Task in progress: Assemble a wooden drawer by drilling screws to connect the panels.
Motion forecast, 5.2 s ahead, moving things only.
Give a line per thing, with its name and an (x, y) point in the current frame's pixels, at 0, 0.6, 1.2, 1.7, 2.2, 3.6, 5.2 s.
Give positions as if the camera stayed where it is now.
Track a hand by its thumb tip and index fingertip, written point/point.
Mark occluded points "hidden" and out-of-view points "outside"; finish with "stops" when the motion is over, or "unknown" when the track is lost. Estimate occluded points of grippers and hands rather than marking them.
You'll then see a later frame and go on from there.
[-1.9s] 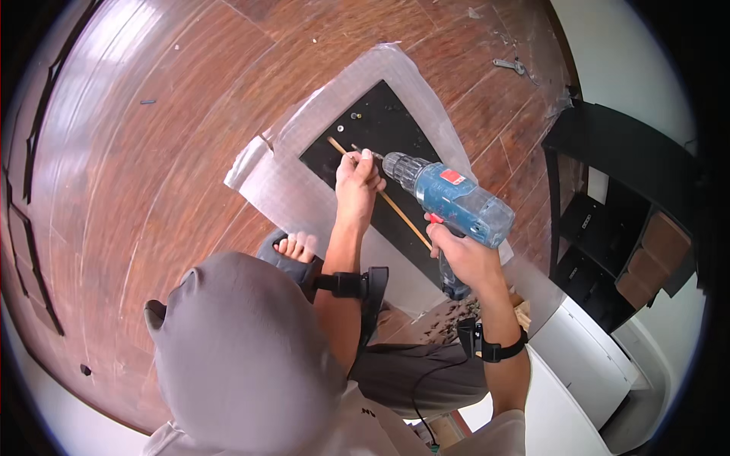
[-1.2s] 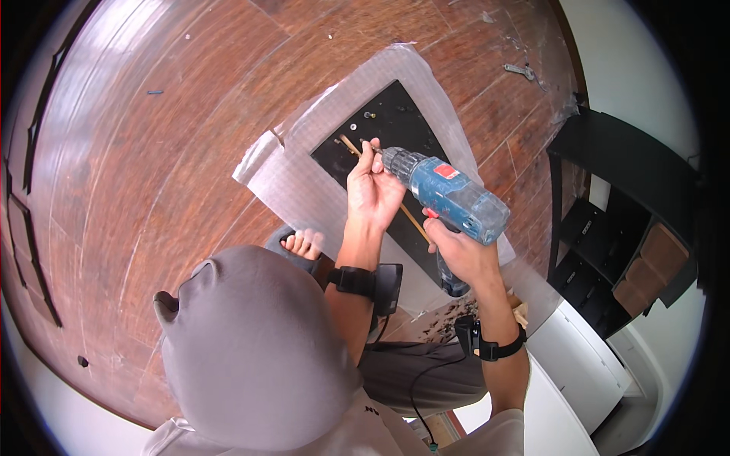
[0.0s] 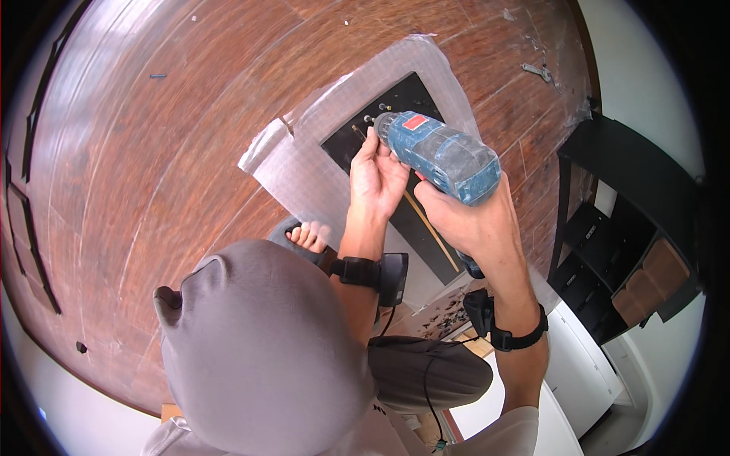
blue cordless drill: (443, 157) (443, 145) (503, 178) (540, 352) (424, 341) (392, 326) (391, 330)
left hand: (369, 129)/(385, 122) (363, 134)/(347, 126) (368, 135)/(353, 123) (359, 136)/(344, 124) (354, 129)/(332, 109) (403, 311)/(405, 301) (438, 235)/(438, 220)
right hand: (420, 176)/(434, 172) (428, 172)/(439, 156) (482, 201)/(485, 182) (522, 353)/(522, 347) (424, 341)/(427, 335) (401, 323)/(401, 319) (476, 330)/(485, 340)

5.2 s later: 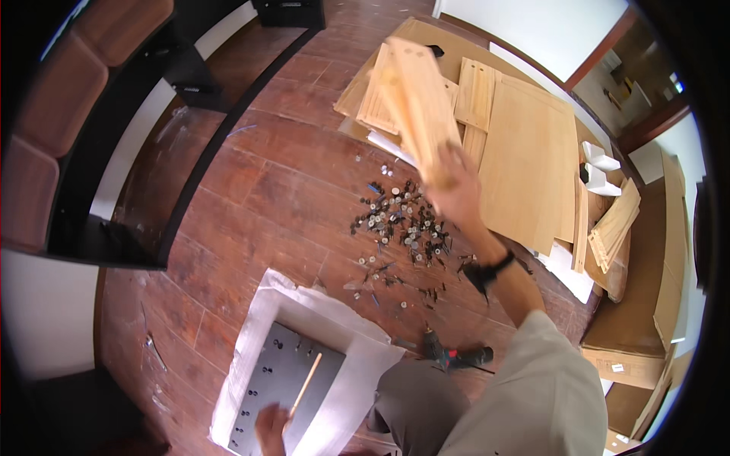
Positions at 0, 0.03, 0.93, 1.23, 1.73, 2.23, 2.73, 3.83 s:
pine drawer side panel with holes: (424, 108) (411, 128) (339, 382) (340, 372) (272, 376) (280, 363) (282, 357) (275, 379)
pine drawer side panel with holes: (391, 91) (372, 116) (342, 406) (346, 417) (342, 416) (342, 417) (343, 415) (330, 424)
left hand: (281, 422)/(276, 412) (290, 403)/(284, 391) (328, 408)/(336, 398) (332, 411)/(336, 407) (326, 410)/(333, 403) (327, 413)/(337, 410) (327, 411)/(339, 408) (304, 420)/(312, 407)
right hand: (428, 187)/(442, 149) (427, 213)/(438, 171) (378, 328)/(365, 315) (373, 308)/(350, 293) (330, 324)/(345, 310) (311, 327)/(315, 311) (319, 326)/(322, 309) (337, 395)/(349, 386)

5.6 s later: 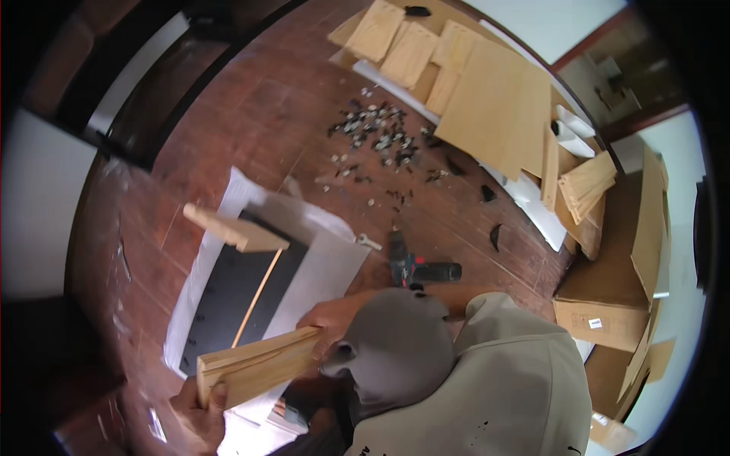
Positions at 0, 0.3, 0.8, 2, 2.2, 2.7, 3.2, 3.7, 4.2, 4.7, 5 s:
pine drawer side panel with holes: (260, 367) (380, 174) (437, 40) (433, 60) stops
grooved pine drawer side panel: (374, 31) (374, 31) (374, 31) (259, 40) (134, 182) (96, 396) (174, 412) (182, 417) (181, 422) (190, 412) (194, 410)
left hand: (211, 386)/(202, 390) (195, 375)/(188, 349) (137, 448)/(140, 439) (100, 394)/(91, 381) (101, 308)/(56, 250) (106, 411)/(107, 401) (179, 410)/(181, 405) (188, 413)/(189, 408) (189, 415)/(187, 412) (188, 422)/(190, 414) (192, 422)/(194, 414)
right hand: (325, 346)/(300, 324) (404, 222)/(398, 211) (429, 60)/(441, 48) (359, 24)/(313, 34) (204, 84)/(193, 112) (189, 180)/(197, 192) (385, 174)/(376, 172) (412, 216)/(406, 210) (401, 223)/(397, 219) (403, 233)/(399, 228) (405, 246)/(401, 238)

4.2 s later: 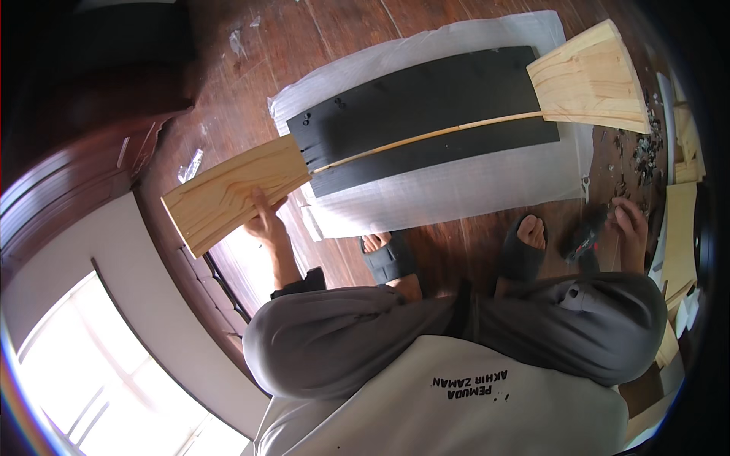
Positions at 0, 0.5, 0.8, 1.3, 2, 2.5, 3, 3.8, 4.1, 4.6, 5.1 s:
grooved pine drawer side panel: (236, 193) (248, 182) (253, 182) (243, 191) (239, 186) (229, 182) (250, 168) (283, 165) stops
left hand: (255, 190)/(251, 184) (236, 193)/(244, 186) (239, 194)/(248, 186) (235, 204)/(236, 195) (249, 190)/(235, 188) (258, 180)/(253, 180) (286, 193)/(280, 185) (312, 220)/(313, 218) (423, 209)/(410, 207) (545, 174)/(550, 183) (531, 159)/(532, 172)
right hand: (619, 210)/(613, 201) (611, 217)/(607, 207) (605, 227)/(601, 215) (597, 222)/(592, 210) (589, 222)/(585, 209) (587, 225)/(584, 214) (625, 212)/(625, 210) (623, 188)/(625, 186) (612, 121)/(615, 114) (601, 129)/(602, 123) (607, 130)/(608, 123)

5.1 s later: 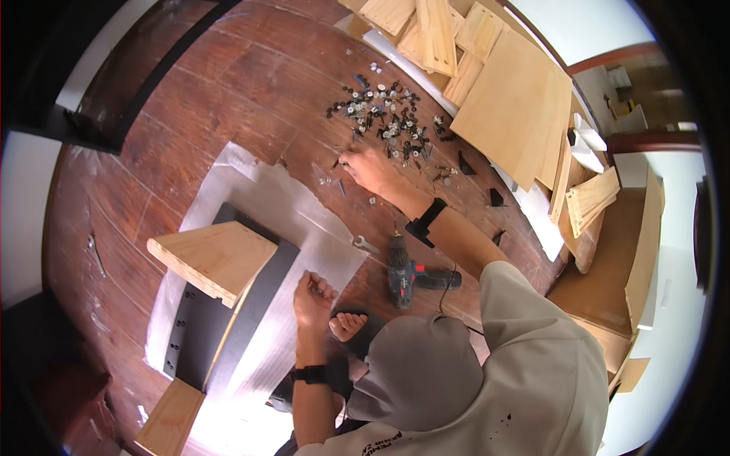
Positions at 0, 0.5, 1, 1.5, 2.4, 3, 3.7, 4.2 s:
blue cordless drill: (404, 274) (404, 274) (401, 274) (431, 255) (392, 224) (374, 216) (351, 188) (332, 188)
screw with metal cam fitting: hidden hidden hidden hidden (306, 239) (295, 242) (284, 234) (273, 243)
left hand: (305, 271)/(313, 280) (305, 275)/(315, 281) (330, 261)/(339, 257) (304, 261)/(324, 259) (293, 246)/(300, 234) (282, 250)/(287, 239) (277, 241)/(278, 232) (274, 249)/(276, 237)
right hand: (346, 167)/(341, 160) (329, 181)/(327, 178) (408, 284)/(410, 252) (419, 273)/(416, 246) (383, 252)/(380, 244) (368, 241)/(367, 240) (356, 213)/(345, 215) (338, 210)/(336, 215)

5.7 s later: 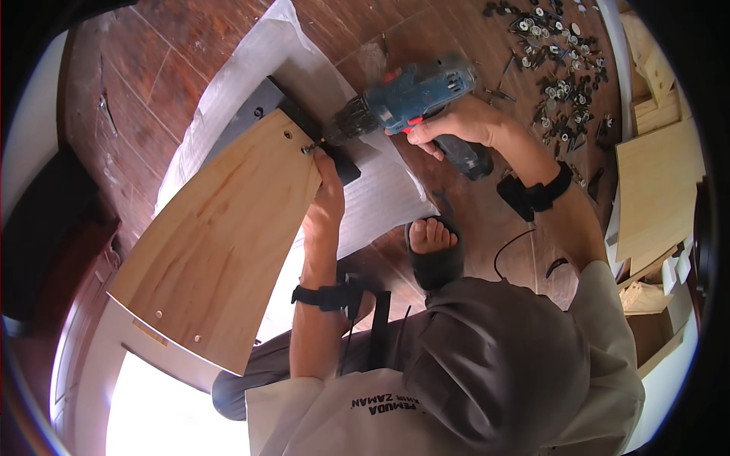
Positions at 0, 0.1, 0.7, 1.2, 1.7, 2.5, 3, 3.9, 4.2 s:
blue cordless drill: (413, 98) (410, 93) (406, 95) (412, 99) (407, 98) (509, 197) (504, 199) (483, 157) (436, 99)
pine drawer side panel with holes: (217, 242) (216, 243) (216, 244) (219, 242) (221, 216) (218, 236) stops
screw with metal cam fitting: hidden hidden hidden hidden hidden (394, 179) (384, 167) (348, 152) (308, 122)
left hand: (321, 153)/(320, 152) (320, 153)/(318, 151) (321, 151)/(317, 149) (325, 148)/(319, 148) (317, 145)/(314, 145) (375, 190)/(394, 174) (364, 170)/(380, 153) (354, 165)/(347, 143) (349, 177)/(326, 186)
right hand: (414, 138)/(411, 140) (410, 134)/(413, 137) (408, 136)/(419, 140) (411, 142)/(410, 140) (404, 140)/(404, 143) (495, 235)/(479, 221) (479, 231)/(470, 211) (461, 198)/(448, 173) (426, 144)/(414, 140)

